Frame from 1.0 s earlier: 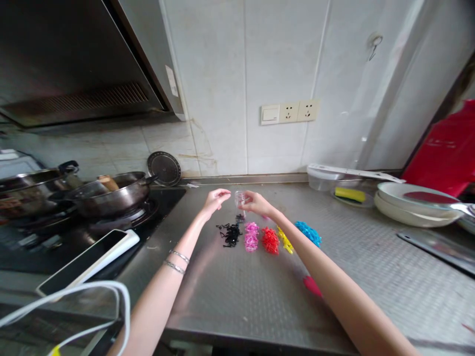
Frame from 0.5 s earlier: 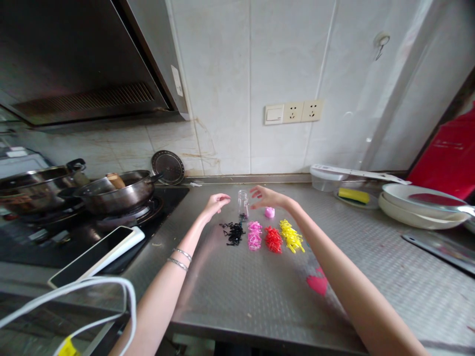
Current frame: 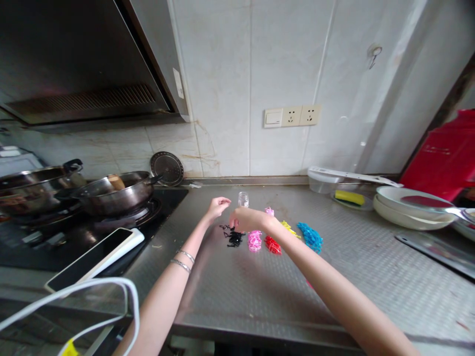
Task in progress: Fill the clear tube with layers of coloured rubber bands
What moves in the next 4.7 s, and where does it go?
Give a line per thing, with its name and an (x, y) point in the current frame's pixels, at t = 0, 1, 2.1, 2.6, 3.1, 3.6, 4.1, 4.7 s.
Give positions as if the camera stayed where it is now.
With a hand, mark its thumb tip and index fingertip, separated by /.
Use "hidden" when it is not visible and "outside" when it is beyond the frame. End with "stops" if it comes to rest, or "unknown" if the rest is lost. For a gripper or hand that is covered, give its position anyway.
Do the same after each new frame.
small bunch of black rubber bands: hidden (237, 232) (244, 190) (243, 191) (242, 193) (242, 195) hidden hidden
left hand: (230, 204)/(232, 203) (229, 204)/(230, 202) (229, 204)/(230, 202) (229, 203)/(231, 199) (236, 207)/(236, 198) (243, 211)/(240, 199) (246, 214)/(243, 204) (246, 215)/(245, 208)
right hand: (241, 227)/(233, 231) (241, 233)/(237, 235) (250, 189)/(247, 191) (251, 190)/(246, 188) (247, 191)/(243, 190) (248, 191)/(242, 189) (244, 191)/(241, 191) (258, 194)/(252, 195)

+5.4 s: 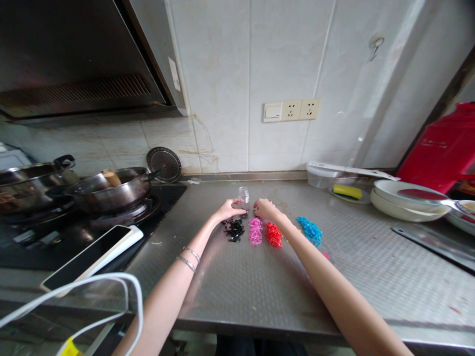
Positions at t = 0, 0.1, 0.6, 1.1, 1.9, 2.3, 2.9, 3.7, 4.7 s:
single black rubber band: (255, 212) (255, 212) (257, 189) (244, 188) hidden hidden hidden hidden hidden
left hand: (246, 213)/(245, 203) (244, 214)/(243, 203) (233, 209)/(233, 210) (234, 213)/(235, 214) (238, 218)/(238, 218) (244, 221)/(240, 220) (238, 222)/(238, 221) (240, 227)/(242, 229) (231, 222)/(226, 222)
right hand: (258, 213)/(254, 208) (259, 213)/(253, 208) (261, 189)/(256, 188) (248, 186)/(242, 184) (259, 191)/(252, 190) (270, 199)/(263, 198) (258, 217)/(252, 217) (250, 222)/(245, 222) (282, 206)/(278, 209)

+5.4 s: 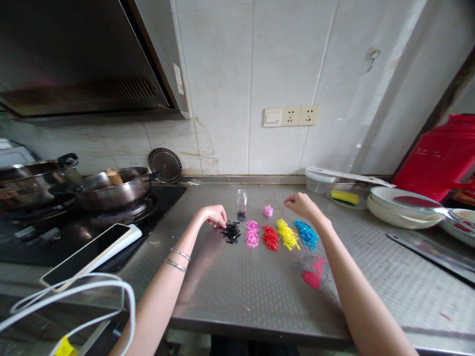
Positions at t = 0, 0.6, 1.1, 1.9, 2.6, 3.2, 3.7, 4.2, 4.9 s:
small bunch of black rubber bands: hidden (226, 225) (223, 199) (241, 186) hidden hidden hidden hidden hidden
small bunch of black rubber bands: hidden hidden hidden hidden hidden hidden hidden (227, 230) (244, 185)
left hand: (225, 229)/(224, 227) (225, 227)/(226, 228) (226, 199)/(225, 201) (243, 185)/(242, 186) (242, 190)/(242, 190) (230, 194)/(231, 194) (232, 204)/(233, 205) stops
right hand: (288, 206)/(285, 207) (267, 213)/(266, 217) (268, 213)/(268, 218) (267, 213)/(266, 216) (266, 214)/(264, 215) (260, 216)/(258, 218) (232, 234)/(232, 232) (232, 228)/(231, 232) (243, 183)/(241, 182)

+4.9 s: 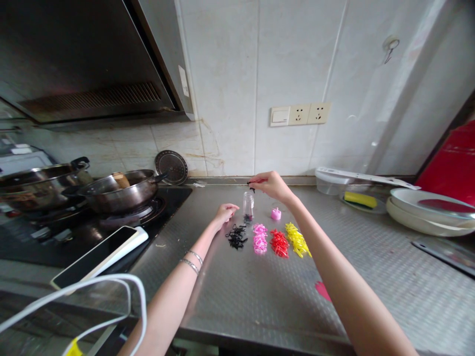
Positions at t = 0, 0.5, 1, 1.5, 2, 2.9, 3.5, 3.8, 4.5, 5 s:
single black rubber band: hidden hidden (235, 216) (235, 216) (235, 216) (233, 200) (247, 185) hidden hidden hidden
left hand: (236, 209)/(239, 210) (237, 209)/(239, 210) (237, 209)/(239, 210) (237, 210)/(239, 210) (236, 209)/(237, 208) (232, 201)/(234, 203) (248, 186)/(249, 187) (250, 188)/(253, 188) (236, 176)/(238, 177) (234, 176)/(236, 177)
right hand: (250, 186)/(247, 185) (248, 187)/(247, 186) (247, 190)/(246, 189) (248, 193)/(246, 191) (249, 191)/(248, 190) (272, 180)/(268, 181) (273, 178)/(269, 177) (271, 179)/(267, 179) (244, 203)/(239, 206) (236, 243)/(232, 242)

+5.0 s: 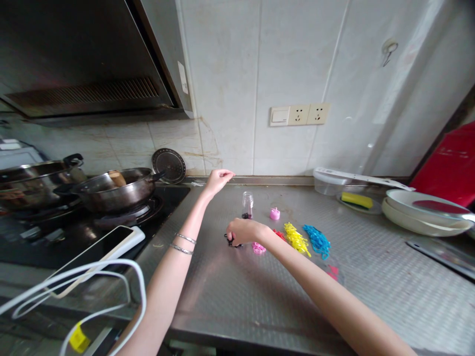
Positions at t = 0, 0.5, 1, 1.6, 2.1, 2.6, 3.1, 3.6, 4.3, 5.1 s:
small bunch of black rubber bands: (229, 238) (228, 233) (247, 184) (246, 189) (246, 190) (247, 189) (246, 191) hidden hidden hidden
left hand: (234, 176)/(236, 177) (233, 176)/(236, 176) (234, 176)/(236, 177) (241, 181)/(243, 183) (245, 186)/(245, 188) (244, 188)/(245, 187) (245, 189)/(245, 188) (244, 187)/(245, 187) (231, 201)/(230, 202) (224, 225)/(222, 226)
right hand: (235, 243)/(231, 243) (232, 232)/(228, 234) (248, 185)/(246, 184) (248, 190)/(246, 189) (249, 190)/(247, 189) (249, 190)/(246, 188) (249, 191)/(246, 190) (251, 188)/(248, 189) (269, 191)/(267, 197) (292, 201)/(288, 206)

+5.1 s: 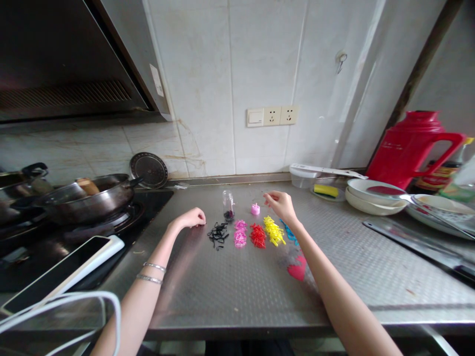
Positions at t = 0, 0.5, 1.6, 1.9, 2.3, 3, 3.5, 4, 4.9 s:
single black rubber band: (202, 223) (211, 203) (227, 191) hidden hidden hidden hidden hidden hidden
small bunch of black rubber bands: hidden hidden hidden hidden hidden (218, 234) (217, 230) (215, 226) (227, 187)
left hand: (206, 224)/(204, 226) (213, 202)/(211, 204) (227, 191)/(226, 190) (215, 195)/(216, 195) (216, 205)/(218, 204) (214, 207)/(217, 206) stops
right hand: (266, 196)/(264, 201) (263, 199)/(261, 203) (262, 202)/(258, 206) (255, 209)/(251, 209) (229, 236)/(225, 232) (223, 233)/(221, 236) (222, 230)/(214, 231) (221, 224)/(213, 226) (231, 186)/(227, 183)

